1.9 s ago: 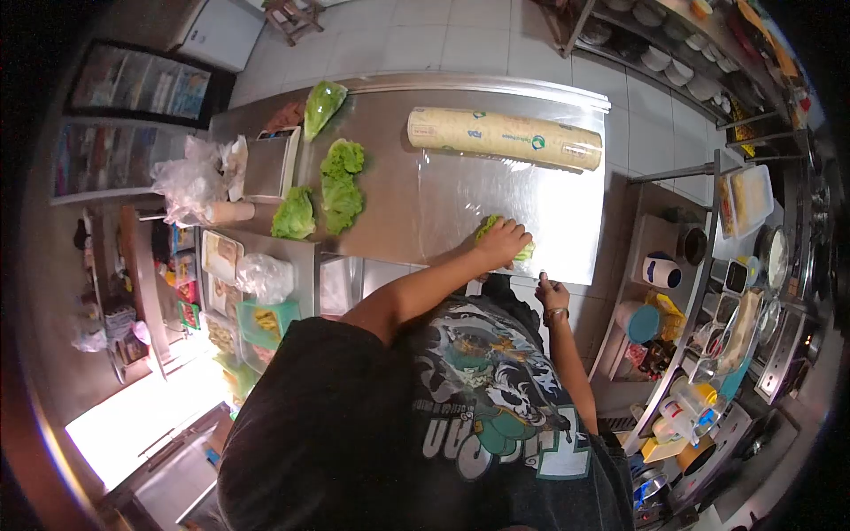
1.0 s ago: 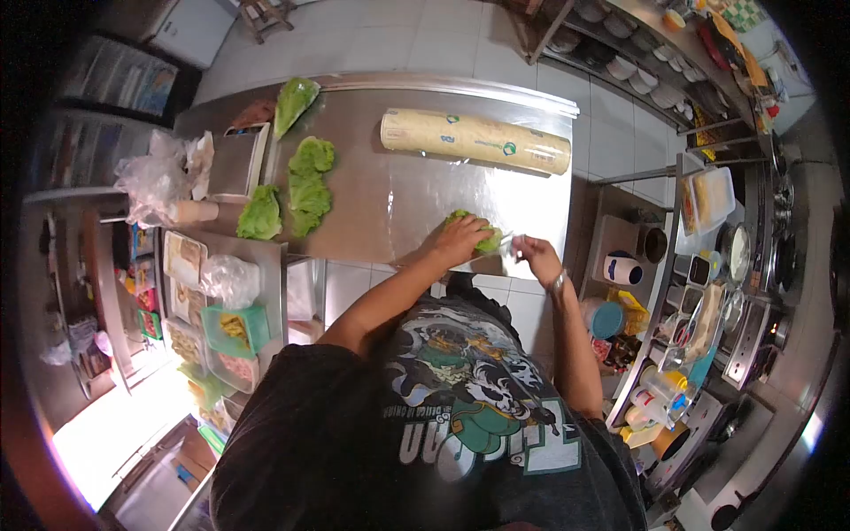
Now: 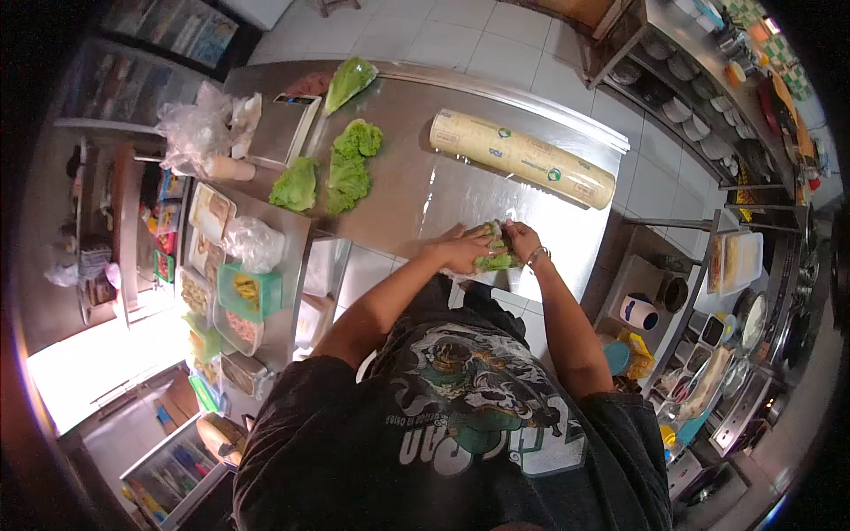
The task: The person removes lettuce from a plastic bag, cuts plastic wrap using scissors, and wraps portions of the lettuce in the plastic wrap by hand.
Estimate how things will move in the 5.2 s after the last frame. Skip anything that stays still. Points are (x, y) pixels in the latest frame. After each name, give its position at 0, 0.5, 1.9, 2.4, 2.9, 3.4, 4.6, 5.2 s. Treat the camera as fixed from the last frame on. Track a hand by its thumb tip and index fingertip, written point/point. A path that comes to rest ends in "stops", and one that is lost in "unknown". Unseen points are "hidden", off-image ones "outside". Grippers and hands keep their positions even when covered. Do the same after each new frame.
small bundle of lettuce: (493, 248) (502, 248) (493, 248) (498, 252) (505, 249) (504, 223) (527, 214) (555, 180)
red-handled scissors: (684, 383) (684, 383) (684, 383) (684, 383) (684, 383) (684, 383) (685, 387) (675, 313)
left hand: (479, 271)/(497, 253) (502, 273)/(509, 223) (440, 281)/(444, 286) (525, 226)/(518, 225) (506, 266)/(510, 231) (510, 226)/(499, 200) (515, 220)/(527, 204) (543, 194)/(558, 168)
right hand: (505, 222)/(505, 232) (512, 220)/(509, 219) (494, 275)/(506, 236) (496, 269)/(507, 245) (504, 266)/(513, 241) (507, 223)/(518, 215) (682, 383)/(682, 391) (665, 319)/(682, 303)

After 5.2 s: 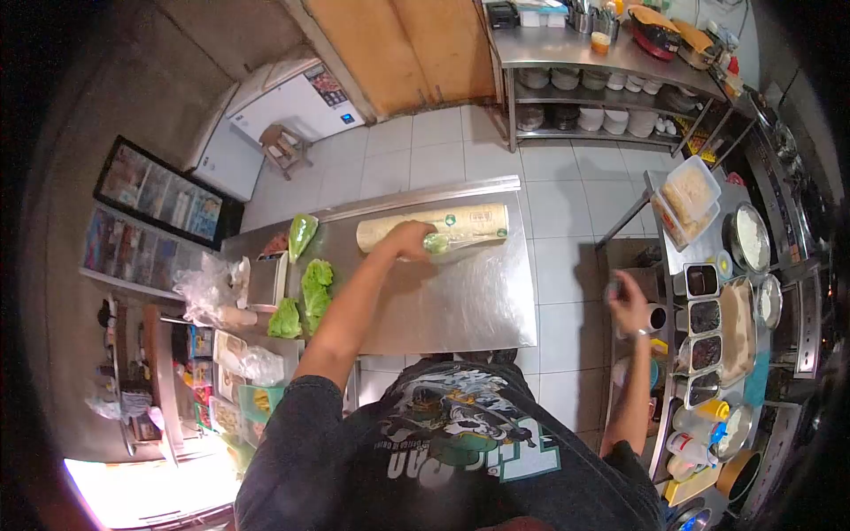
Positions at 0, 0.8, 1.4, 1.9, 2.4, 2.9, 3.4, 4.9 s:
small bundle of lettuce: (433, 243) (419, 225) (388, 227) (395, 382) (405, 370) (434, 340) (414, 339) (323, 237)
red-handled scissors: (615, 288) (451, 250) (384, 270) (453, 304) (696, 333) (707, 356) (698, 347) (635, 317)
left hand: (426, 258)/(435, 233) (409, 241)/(418, 224) (373, 238)/(383, 219) (371, 385)/(384, 356) (410, 373)/(409, 347) (408, 334)/(426, 330) (376, 330)/(397, 330) (378, 231)/(373, 212)
right hand: (613, 301)/(621, 275) (470, 262)/(467, 240) (386, 266)/(385, 247) (457, 321)/(471, 305) (693, 340)/(702, 339) (700, 350)/(707, 350) (700, 331)/(710, 323) (465, 226)/(469, 200)

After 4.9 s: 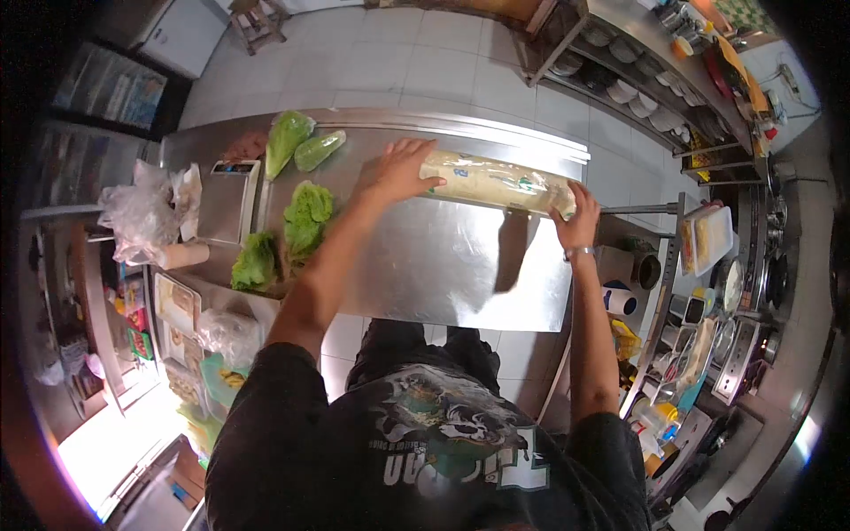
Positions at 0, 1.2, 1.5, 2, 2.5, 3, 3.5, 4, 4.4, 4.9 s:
large roll of plastic wrap: (498, 183) (463, 260) (453, 295) (462, 267) (467, 229) (480, 177) (480, 180) (476, 180) (478, 194) (478, 194)
bunch of large lettuce leaves: (305, 219) (305, 219) (305, 219) (305, 219) (305, 219) (305, 219) (305, 219) (310, 226) (413, 286) (509, 277)
left hand: (438, 177)/(434, 146) (381, 352)/(382, 352) (389, 334)/(388, 323) (351, 261)/(355, 264) (383, 211)/(385, 213) (390, 194)/(374, 172) (288, 236)/(276, 241) (303, 242)/(290, 256) (416, 298)/(395, 285) (294, 260)/(277, 263)
right hand: (553, 207)/(571, 182) (531, 342)/(533, 342) (517, 344)/(515, 332) (562, 286)/(548, 284) (554, 222)/(557, 228) (547, 208)/(566, 195) (550, 210)/(576, 186) (553, 199)/(581, 177) (404, 325)/(387, 267) (480, 281)/(490, 275)

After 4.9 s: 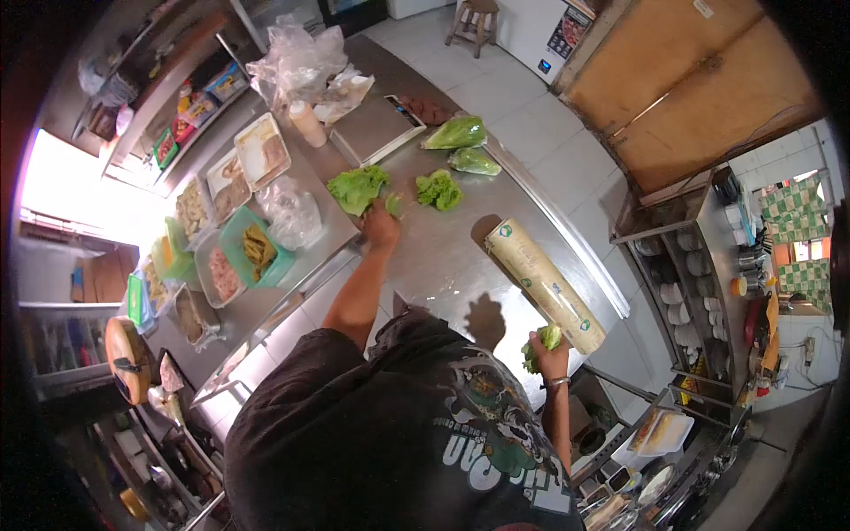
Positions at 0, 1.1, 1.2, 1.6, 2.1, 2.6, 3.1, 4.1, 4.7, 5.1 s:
bunch of large lettuce leaves: (542, 348) (528, 343) (533, 331) (540, 333) (536, 339) (512, 339) (547, 379) (560, 353) (516, 354) (510, 353)
left hand: (395, 214)/(381, 203) (475, 218)/(470, 198) (506, 278)/(507, 251) (427, 230)/(422, 214) (367, 192)/(363, 176) (486, 336)/(507, 318) (547, 359)/(575, 337) (581, 327)/(591, 280) (500, 356)/(534, 336) (502, 351)/(527, 349)
right hand: (532, 333)/(538, 336) (534, 323)/(527, 323) (543, 316)/(538, 310) (539, 321)/(549, 311) (529, 339)/(553, 318) (515, 351)/(545, 297) (539, 377)/(568, 316) (569, 363)/(589, 323) (534, 396)/(547, 404) (498, 401)/(509, 398)

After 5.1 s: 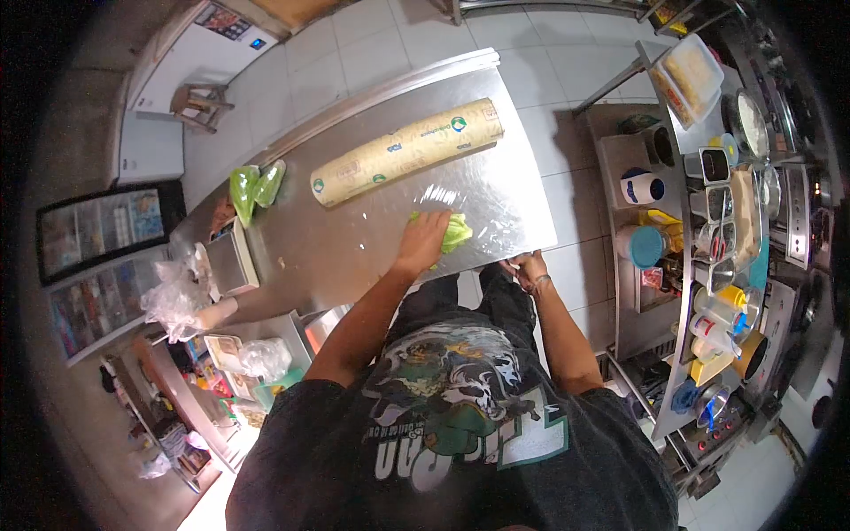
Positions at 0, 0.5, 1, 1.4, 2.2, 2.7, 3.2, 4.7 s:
bunch of large lettuce leaves: (444, 232) (447, 220) (442, 226) (435, 226) (431, 230) (419, 237) (426, 236) (431, 224)
left hand: (440, 239)/(450, 211) (442, 227)/(450, 202) (446, 235)/(449, 211) (439, 227)/(435, 207) (434, 245)/(415, 218) (425, 255)/(392, 215) (436, 251)/(420, 211) (428, 229)/(423, 207)
right hand: (510, 259)/(523, 238) (508, 264)/(508, 264) (475, 240)/(477, 244) (441, 196)/(435, 202) (433, 212)/(422, 206) (423, 213)/(426, 205) (439, 252)/(402, 221) (443, 235)/(427, 198)

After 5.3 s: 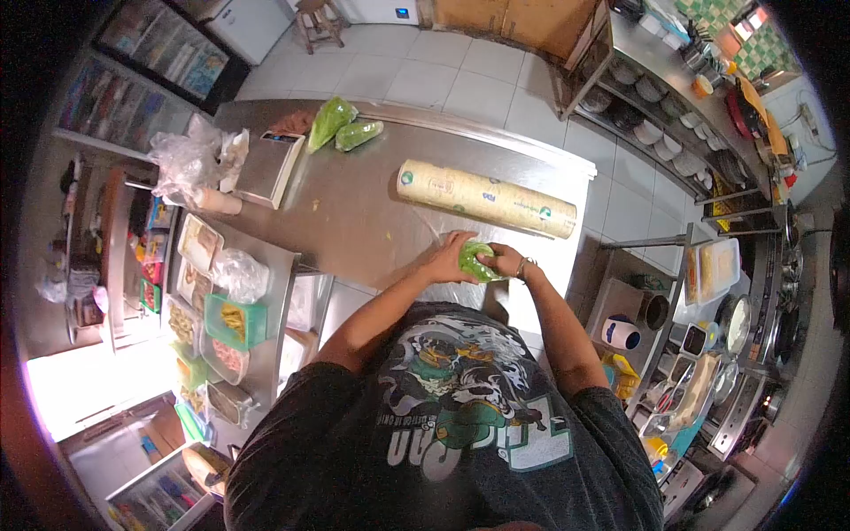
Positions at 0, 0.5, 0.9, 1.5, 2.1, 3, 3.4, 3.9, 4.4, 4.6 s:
large roll of plastic wrap: (486, 198) (477, 223) (476, 295) stops
bunch of large lettuce leaves: (478, 260) (483, 240) (483, 206) (509, 234) (509, 220) (527, 232) (525, 227) (519, 213) (457, 384) (446, 368)
red-handled scissors: (672, 393) (672, 393) (672, 393) (672, 393) (678, 393) (615, 329) (545, 286) (432, 265) (644, 314) (681, 383)
left hand: (477, 282)/(474, 235) (488, 218)/(481, 236) (492, 200)/(490, 188) (511, 275)/(531, 203) (500, 251)/(512, 192) (501, 263)/(541, 190) (495, 253)/(541, 185) (491, 249)/(511, 183) (429, 411)/(455, 338) (427, 366)/(435, 320)
right hand: (476, 258)/(481, 251) (494, 260)/(507, 230) (501, 201)/(517, 204) (497, 212)/(509, 198) (673, 397)/(676, 399) (610, 349)/(625, 319) (554, 317)/(558, 278) (437, 291)/(437, 260) (634, 321)/(646, 322) (670, 381)/(675, 390)

